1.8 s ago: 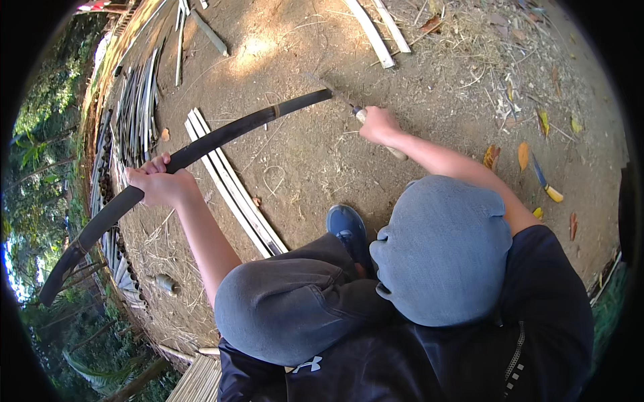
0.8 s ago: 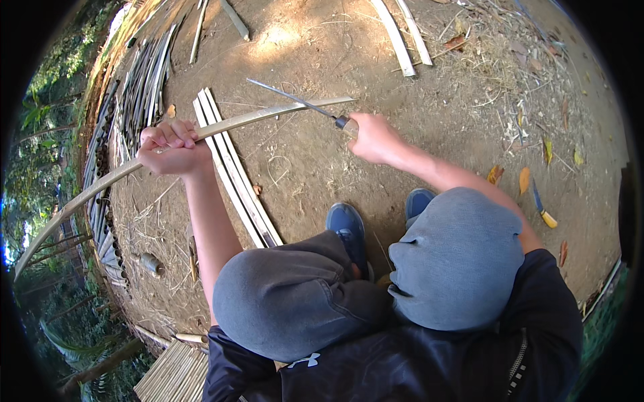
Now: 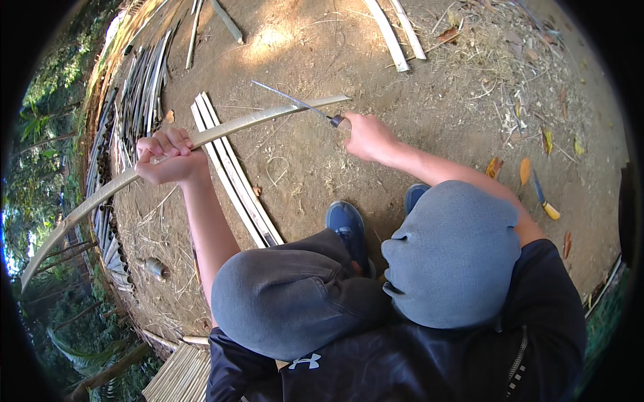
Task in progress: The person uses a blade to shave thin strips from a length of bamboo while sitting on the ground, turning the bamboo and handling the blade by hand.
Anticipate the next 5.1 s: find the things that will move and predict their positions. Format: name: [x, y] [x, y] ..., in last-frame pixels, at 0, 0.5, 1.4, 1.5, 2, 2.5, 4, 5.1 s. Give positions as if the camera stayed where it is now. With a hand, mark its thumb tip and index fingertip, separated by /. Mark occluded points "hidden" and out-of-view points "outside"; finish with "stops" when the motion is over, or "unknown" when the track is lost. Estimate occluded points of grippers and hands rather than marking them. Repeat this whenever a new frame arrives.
long bamboo strip: [199, 140] [199, 136] [204, 131] [207, 130] [206, 132] [203, 130] [204, 129] [204, 125]
large wooden-handled knife: [328, 118] [329, 123] [341, 108] [343, 107] [344, 104] [336, 108] [362, 101] [346, 105]
left hand: [145, 148]/[156, 153] [145, 148]/[157, 156] [148, 149]/[165, 149] [149, 147]/[167, 147] [148, 149]/[166, 150] [150, 144]/[163, 148] [152, 143]/[165, 146] [139, 126]/[166, 137]
right hand: [351, 141]/[348, 121] [350, 145]/[345, 123] [361, 131]/[362, 123] [361, 131]/[361, 125] [362, 127]/[361, 121] [353, 128]/[352, 121] [374, 119]/[374, 113] [361, 126]/[362, 119]

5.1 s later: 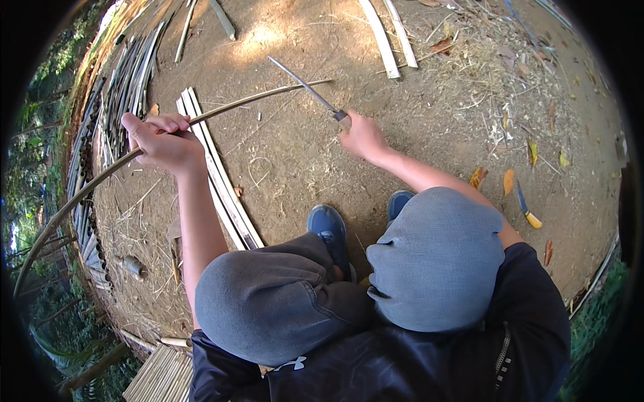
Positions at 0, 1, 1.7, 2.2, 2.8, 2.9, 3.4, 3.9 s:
long bamboo strip: [191, 122] [191, 119] [188, 121] [176, 122] [157, 113] [155, 112] [183, 118] [138, 153]
large wooden-handled knife: [334, 111] [324, 100] [344, 101] [363, 100] [354, 102] [351, 102] [320, 103] [312, 96]
left hand: [125, 119]/[152, 132] [112, 126]/[145, 136] [111, 133]/[149, 138] [109, 133]/[142, 129] [107, 138]/[125, 113] [109, 128]/[125, 112] [143, 118]/[142, 131] [149, 120]/[147, 132]
right hand: [347, 132]/[349, 125] [342, 124]/[339, 117] [355, 122]/[356, 113] [364, 120]/[366, 117] [360, 124]/[364, 122] [356, 126]/[359, 123] [334, 128]/[335, 124] [326, 119]/[331, 110]

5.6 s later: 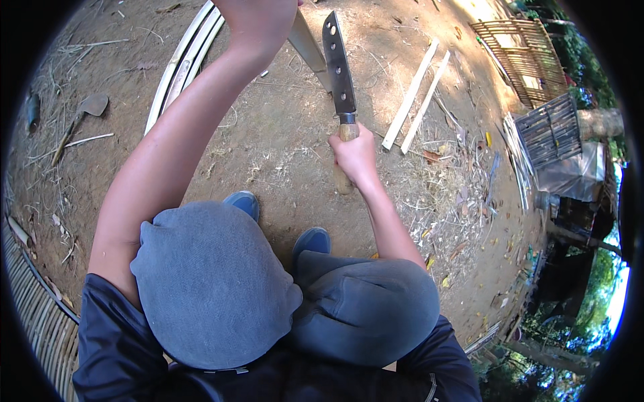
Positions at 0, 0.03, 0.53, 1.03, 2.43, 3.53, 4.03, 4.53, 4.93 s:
long bamboo strip: [300, 35] [301, 35] [281, 33] [292, 29] [260, 7] [254, 10] stops
large wooden-handled knife: [346, 111] [348, 110] [337, 99] [348, 112] [336, 107] [339, 107] [342, 112] [335, 116] [347, 116]
right hand: [332, 136]/[339, 137] [333, 135]/[340, 137] [328, 128]/[335, 122] [334, 138]/[342, 138] [322, 136]/[328, 131] [326, 134]/[330, 131] [332, 133]/[330, 128] [325, 142]/[325, 138] [335, 136]/[335, 132]

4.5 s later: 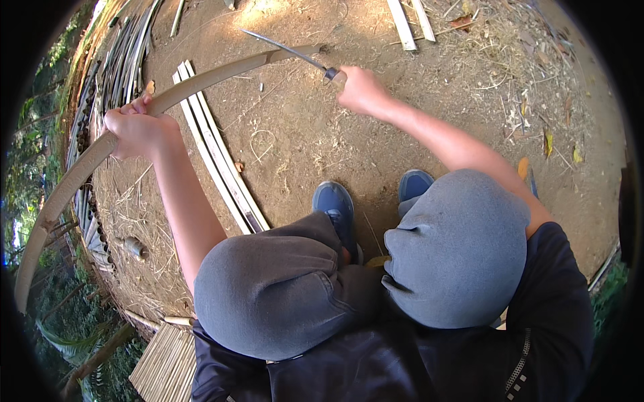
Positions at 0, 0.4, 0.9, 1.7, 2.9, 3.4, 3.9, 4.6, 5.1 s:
long bamboo strip: [164, 100] [164, 102] [163, 97] [164, 97] [163, 97] [201, 100] [163, 105] [168, 98] [173, 93]
large wooden-handled knife: [327, 70] [341, 59] [346, 64] [347, 69] [384, 91] [368, 102] [368, 102] [379, 99] [387, 68]
left hand: [118, 111]/[120, 125] [120, 112]/[120, 125] [118, 104]/[119, 123] [118, 104]/[120, 119] [117, 101]/[124, 106] [111, 110]/[122, 114] [112, 105]/[124, 112] [110, 106]/[120, 116] [118, 102]/[125, 112]
right hand: [346, 95]/[343, 92] [354, 81]/[352, 78] [358, 86]/[358, 83] [360, 88]/[359, 83] [399, 109]/[403, 94] unknown

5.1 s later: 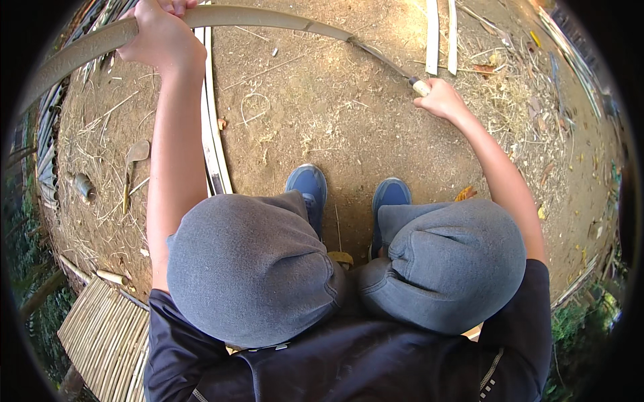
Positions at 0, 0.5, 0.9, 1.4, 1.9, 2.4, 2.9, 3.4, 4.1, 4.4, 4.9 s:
long bamboo strip: [206, 16] [191, 18] [195, 18] [189, 24] [187, 25] [178, 31] [182, 27] [185, 24] [195, 24] [182, 25] [186, 28]
large wooden-handled knife: [412, 80] [351, 46] [344, 48] [345, 51] [361, 55] [351, 60] [366, 58] [391, 64] [388, 87] [382, 89] [394, 93]
left hand: [144, 2]/[146, 15] outside/[148, 12] [145, 10]/[137, 22] [142, 12]/[131, 25] [139, 20]/[132, 30] [137, 19]/[129, 32] [138, 18]/[127, 30] [139, 10]/[136, 23] [97, 16]/[100, 32] unknown
right hand: [414, 101]/[424, 94] [349, 80]/[361, 78] [345, 78]/[350, 75] [349, 85]/[351, 81] [358, 83]/[359, 80] [359, 84]/[360, 80] [365, 82]/[367, 81] [384, 85]/[387, 86] [381, 109]/[384, 106] [378, 109]/[376, 105] [392, 115]/[398, 108]

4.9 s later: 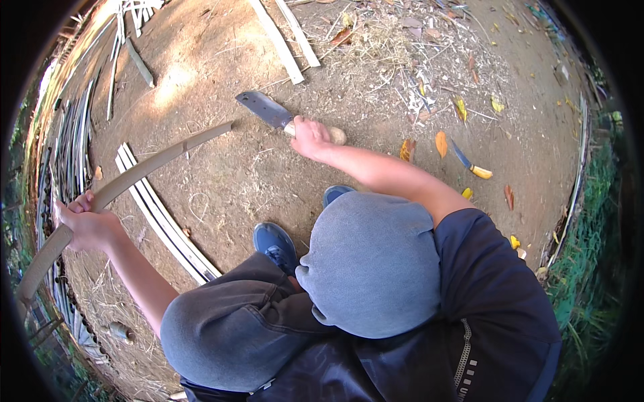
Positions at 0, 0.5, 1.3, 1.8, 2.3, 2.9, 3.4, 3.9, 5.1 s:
long bamboo strip: [109, 192] [109, 197] [121, 184] [102, 198] [105, 199] [98, 194] [86, 198] [102, 194] [104, 203]
large wooden-handled knife: [285, 123] [293, 131] [293, 131] [293, 131] [293, 131] [297, 130] [277, 99] [214, 145] [215, 145]
small yellow-handled knife: [471, 166] [471, 166] [473, 166] [388, 118] [343, 112] [330, 117] stops
left hand: [58, 202]/[68, 211] [60, 206]/[69, 217] [61, 204]/[72, 215] [62, 204]/[70, 216] [64, 203]/[73, 217] [56, 197]/[70, 202] [50, 209]/[73, 196] [56, 204]/[76, 211] [63, 214]/[73, 218]
right hand: [299, 139]/[301, 129] [420, 140]/[418, 129] [479, 174]/[480, 167] [404, 128]/[404, 117] [365, 117]/[365, 105] [320, 152]/[327, 134] [299, 120]/[308, 113] [240, 167]/[247, 159] [250, 163]/[247, 158]

